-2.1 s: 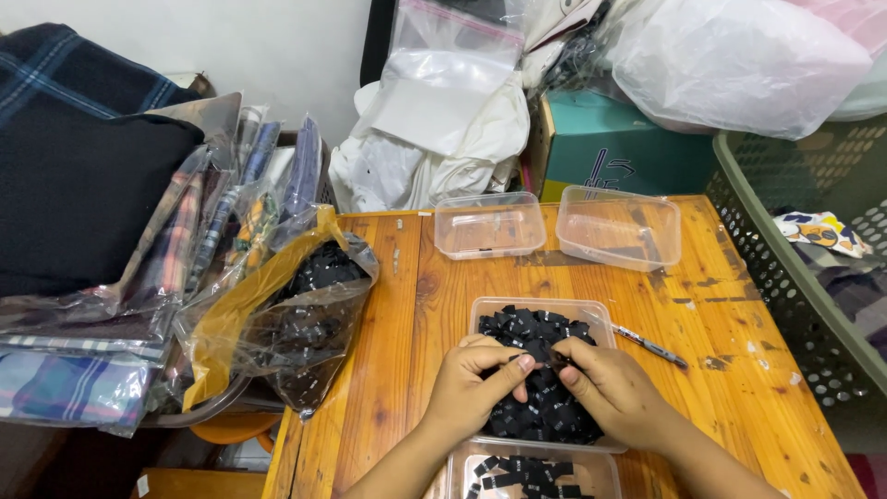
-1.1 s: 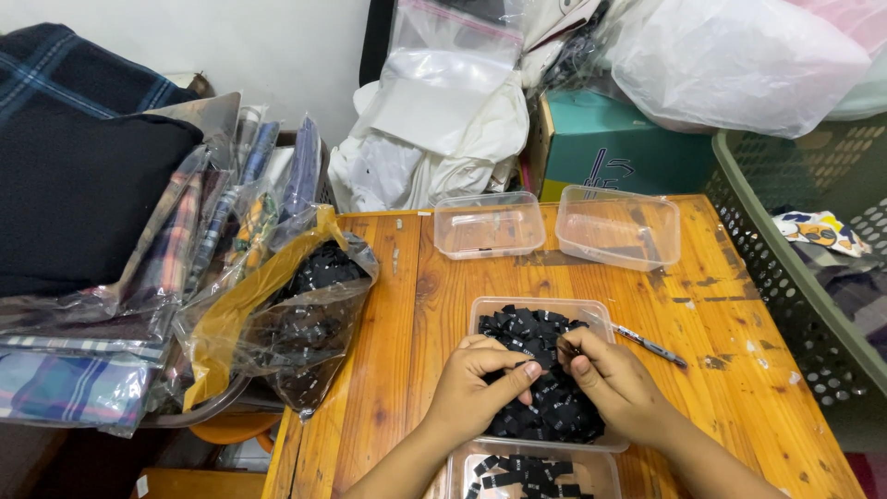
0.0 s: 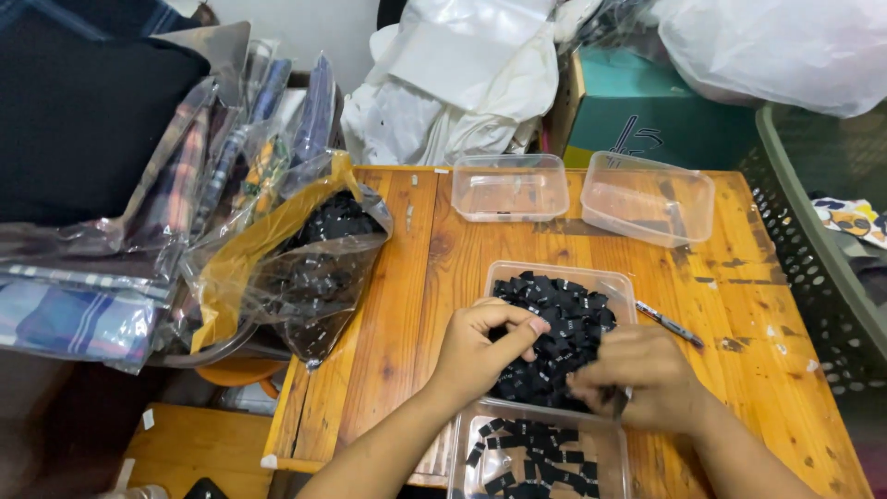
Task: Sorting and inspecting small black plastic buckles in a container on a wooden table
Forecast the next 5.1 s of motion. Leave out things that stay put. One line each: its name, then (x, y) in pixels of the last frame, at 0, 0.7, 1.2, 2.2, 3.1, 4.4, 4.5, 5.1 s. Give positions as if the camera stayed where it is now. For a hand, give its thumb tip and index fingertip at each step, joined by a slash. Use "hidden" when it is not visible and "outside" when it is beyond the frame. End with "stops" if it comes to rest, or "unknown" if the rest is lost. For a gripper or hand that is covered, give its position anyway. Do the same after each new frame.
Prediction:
black thread snips: (615, 398) (580, 367) (590, 360) (591, 356) (619, 351) (606, 354) (599, 356) (580, 360)
left hand: (544, 322)/(546, 336) (533, 319)/(544, 339) (540, 331)/(547, 316) (520, 482)/(513, 483) (537, 387)/(540, 384) (576, 369)/(580, 366) (571, 362)/(575, 360) (574, 365)/(583, 370)
right hand: (570, 381)/(576, 389) (574, 369)/(567, 333) (580, 355)/(577, 340) (566, 347)/(572, 336) (576, 368)/(562, 365) (617, 330)/(588, 383) (604, 336)/(603, 392) (586, 347)/(608, 393)

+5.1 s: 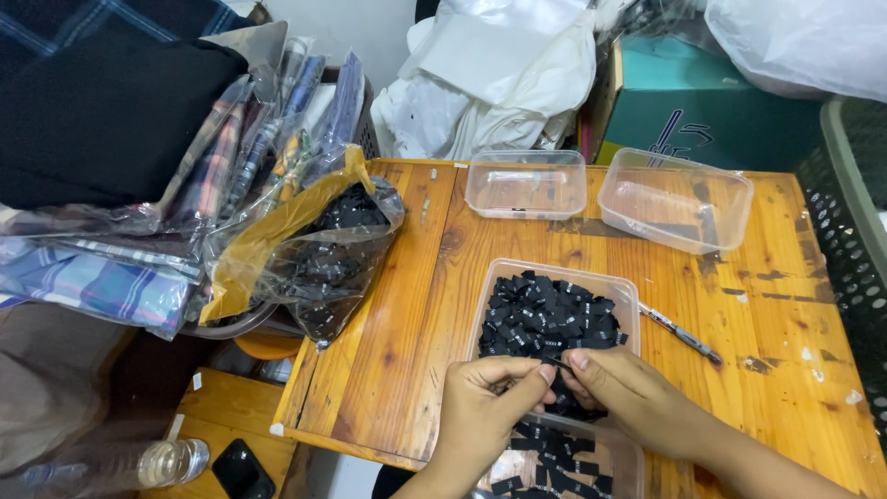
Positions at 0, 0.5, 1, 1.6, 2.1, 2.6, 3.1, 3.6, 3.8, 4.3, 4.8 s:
black thread snips: (564, 366) (562, 366) (561, 368) (560, 367) (639, 347) (542, 360) (573, 325) (541, 366) (541, 367) (567, 358) (588, 335)
left hand: (551, 371)/(561, 376) (550, 369)/(558, 374) (553, 372)/(560, 375) (552, 373)/(559, 377) (539, 428)/(538, 452) (476, 392)/(475, 370) (483, 395)/(482, 359) (494, 412)/(491, 375) (492, 411)/(492, 375) (522, 394)/(513, 350) (515, 375)/(518, 380)
right hand: (570, 353)/(591, 403) (570, 353)/(593, 404) (567, 354)/(590, 407) (569, 354)/(594, 408) (644, 310)/(624, 375) (527, 376)/(522, 367) (568, 335)/(551, 323) (550, 363)/(514, 356) (541, 369)/(522, 361) (541, 372)/(554, 384) (549, 350)/(550, 363)

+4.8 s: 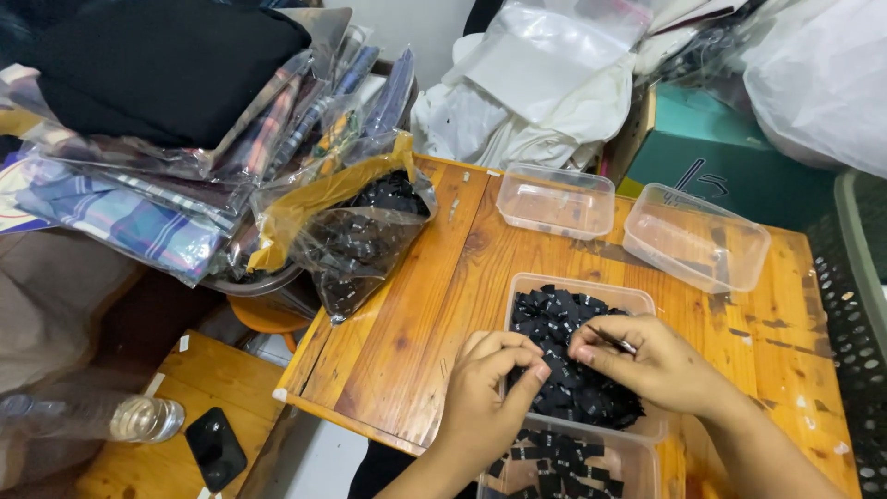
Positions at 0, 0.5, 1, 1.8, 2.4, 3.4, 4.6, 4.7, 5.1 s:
black thread snips: (615, 342) (612, 372) (609, 396) (632, 471) (658, 438) (640, 457) (654, 469) (654, 471) (646, 466)
small black fabric label: hidden (563, 376) (573, 421) (589, 490) hidden (593, 482) (598, 480) (598, 481) hidden
left hand: (545, 367)/(544, 374) (548, 379)/(567, 377) (565, 450)/(561, 453) (579, 484)/(583, 486) outside (591, 487)/(598, 492) (592, 490)/(584, 468) (593, 497)/(582, 473) (582, 492)/outside
right hand: (575, 350)/(573, 365) (568, 386)/(567, 390) (571, 407)/(572, 425) (594, 488)/(582, 474) (620, 447)/(624, 458) (597, 470)/(602, 489) (611, 468)/(600, 475) (608, 473)/(598, 474) (605, 478)/(597, 491)

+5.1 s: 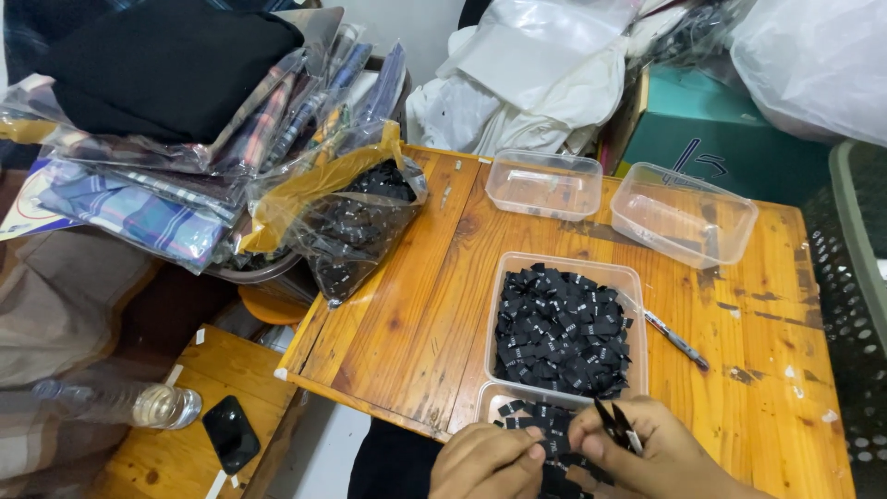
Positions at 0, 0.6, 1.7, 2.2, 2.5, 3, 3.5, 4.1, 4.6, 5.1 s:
black thread snips: (618, 427) (614, 441) (643, 350) (648, 350) (647, 338) (679, 319) (671, 327) (665, 367) (659, 408) (647, 406)
small black fabric label: hidden hidden hidden hidden (615, 321) (647, 314) (643, 316) (591, 436) (591, 462) (592, 461)
left hand: (545, 443)/(546, 449) (519, 412)/(517, 410) (534, 415)/(536, 383) (544, 419)/(543, 385) (543, 419)/(542, 384) (540, 419)/(540, 383) (540, 415)/(541, 383) (596, 469)/(585, 449) (577, 454)/(573, 444) (579, 454)/(581, 451)
right hand: (578, 439)/(573, 453) (564, 455)/(582, 467) (624, 353)/(622, 345) (607, 355)/(607, 339) (621, 334)/(612, 321) (646, 320)/(614, 325) (638, 326)/(616, 317) (579, 444)/(573, 433) (612, 401)/(588, 393) (592, 407)/(606, 436)

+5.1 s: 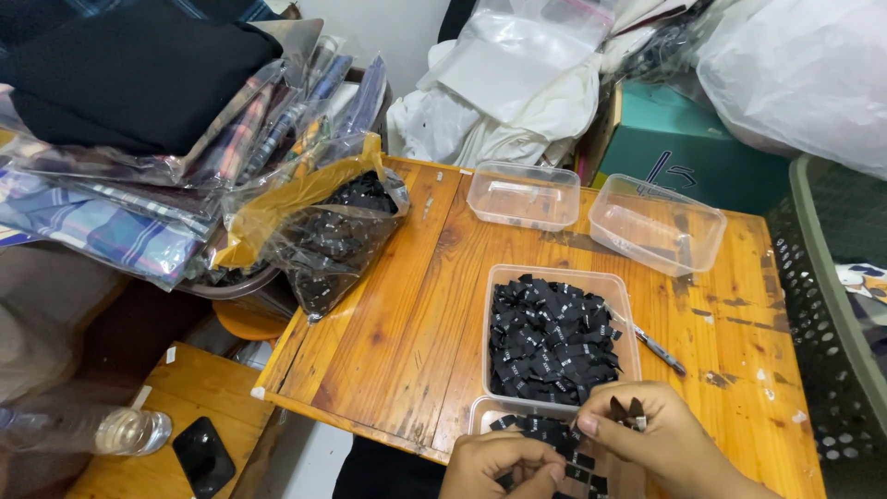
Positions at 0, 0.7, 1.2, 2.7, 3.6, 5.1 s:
black thread snips: (628, 414) (621, 408) (616, 425) (569, 441) (590, 414) (583, 415)
small black fabric label: (577, 473) (575, 471) (565, 442) (554, 433) (567, 392) (566, 398)
left hand: (564, 466)/(565, 463) (562, 458)/(560, 473) (571, 450)/(566, 426) (556, 442)/(559, 437) (566, 398)/(567, 404) (568, 408)/(568, 406)
right hand: (575, 418)/(590, 447) (576, 417)/(573, 428) (571, 430)/(569, 448) (570, 428)/(593, 475) (581, 390)/(599, 441) (578, 399)/(602, 445)

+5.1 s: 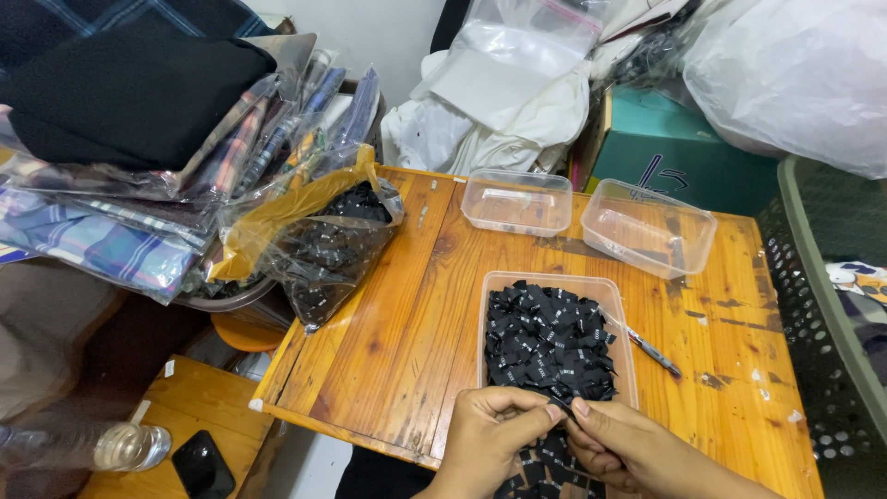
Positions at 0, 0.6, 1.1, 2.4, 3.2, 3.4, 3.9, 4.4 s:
black thread snips: (577, 419) (575, 419) (575, 419) (651, 371) (626, 344) (625, 338) (638, 331) (638, 341)
left hand: (561, 412)/(561, 410) (561, 414)/(564, 412) (562, 415)/(562, 412) (548, 448)/(554, 438) (538, 345)/(535, 339) (572, 347)/(567, 333) (578, 335)/(579, 338) (574, 326)/(575, 324)
right hand: (571, 402)/(596, 448) (570, 397)/(594, 450) (571, 399)/(592, 448) (661, 364)/(637, 403) (591, 357)/(594, 344) (597, 345)/(599, 354) (608, 331)/(604, 347) (610, 333)/(594, 343)

